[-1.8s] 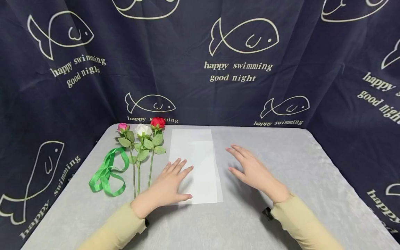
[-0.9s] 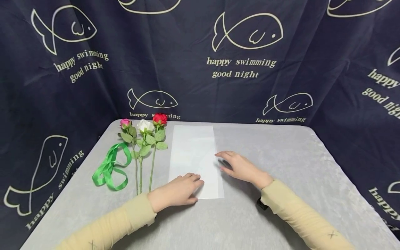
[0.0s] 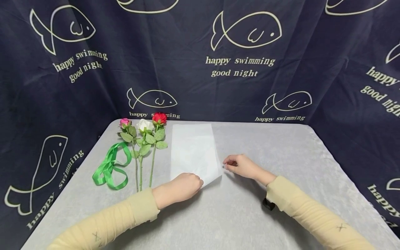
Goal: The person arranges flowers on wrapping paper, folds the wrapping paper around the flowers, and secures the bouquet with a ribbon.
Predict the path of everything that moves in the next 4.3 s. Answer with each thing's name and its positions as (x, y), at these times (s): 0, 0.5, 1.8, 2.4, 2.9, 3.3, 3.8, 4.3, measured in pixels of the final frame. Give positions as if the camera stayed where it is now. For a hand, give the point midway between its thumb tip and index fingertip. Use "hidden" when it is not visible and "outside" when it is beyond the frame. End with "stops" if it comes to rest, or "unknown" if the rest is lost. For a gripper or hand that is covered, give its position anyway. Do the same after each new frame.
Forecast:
white wrapping paper: (196, 155) (198, 155) (213, 158) (220, 159) (222, 158) (222, 158) (221, 160) (221, 163)
left hand: (202, 189) (211, 187) (217, 179) (210, 183) (215, 172) (218, 142) (219, 137) (214, 141)
right hand: (229, 167) (229, 163) (243, 159) (253, 155) (253, 152) (247, 149) (235, 154) (227, 160)

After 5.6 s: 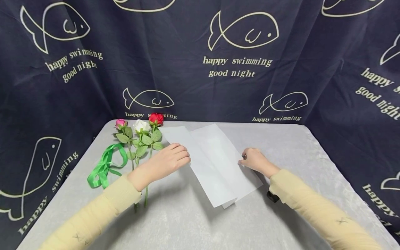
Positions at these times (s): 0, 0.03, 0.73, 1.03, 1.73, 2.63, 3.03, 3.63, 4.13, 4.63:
white wrapping paper: (214, 164) (214, 164) (212, 165) (211, 165) (213, 167) (211, 174) (209, 177) stops
left hand: (190, 159) (189, 160) (185, 172) (185, 174) (185, 185) (189, 207) (192, 215) (190, 218) (206, 183) (208, 174)
right hand: (245, 159) (245, 159) (246, 162) (247, 160) (257, 151) (252, 147) (249, 147) (249, 147) (247, 146) (240, 155)

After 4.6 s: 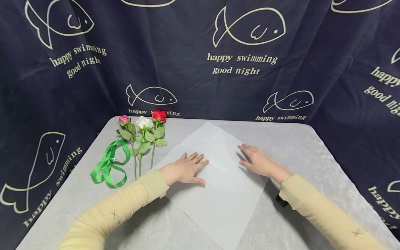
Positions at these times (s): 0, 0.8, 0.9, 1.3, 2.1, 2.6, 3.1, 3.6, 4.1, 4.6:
right hand: (243, 154) (236, 173) (238, 172) (246, 171) stops

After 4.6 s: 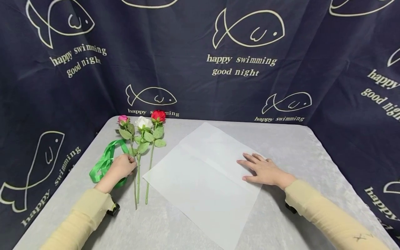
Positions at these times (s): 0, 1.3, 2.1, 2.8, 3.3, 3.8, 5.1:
pink rose: (133, 154) (135, 151) (146, 146) (165, 138) (179, 137) (193, 140) (206, 157)
left hand: (137, 164) (138, 160) (148, 154) (167, 149) (182, 146) (197, 148) (210, 166)

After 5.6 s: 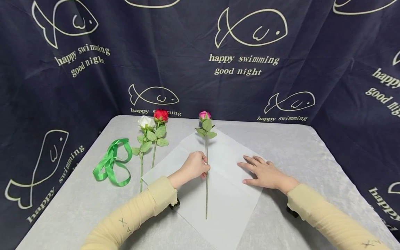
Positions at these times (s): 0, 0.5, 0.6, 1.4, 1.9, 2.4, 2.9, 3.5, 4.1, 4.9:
left hand: (211, 166) (210, 170) (210, 170) (212, 171) (212, 171) (203, 162) (189, 153) (172, 146) (154, 154) (145, 159)

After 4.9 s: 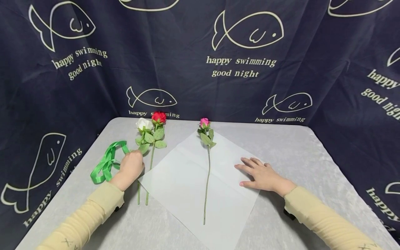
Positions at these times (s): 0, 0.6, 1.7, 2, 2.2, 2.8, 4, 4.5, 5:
white rose: (140, 155) (139, 155) (139, 153) (141, 152) (142, 151) (143, 148) (153, 140) (165, 139) (176, 137)
left hand: (142, 161) (143, 162) (141, 157) (142, 154) (143, 153) (142, 150) (155, 142) (167, 140) (179, 140)

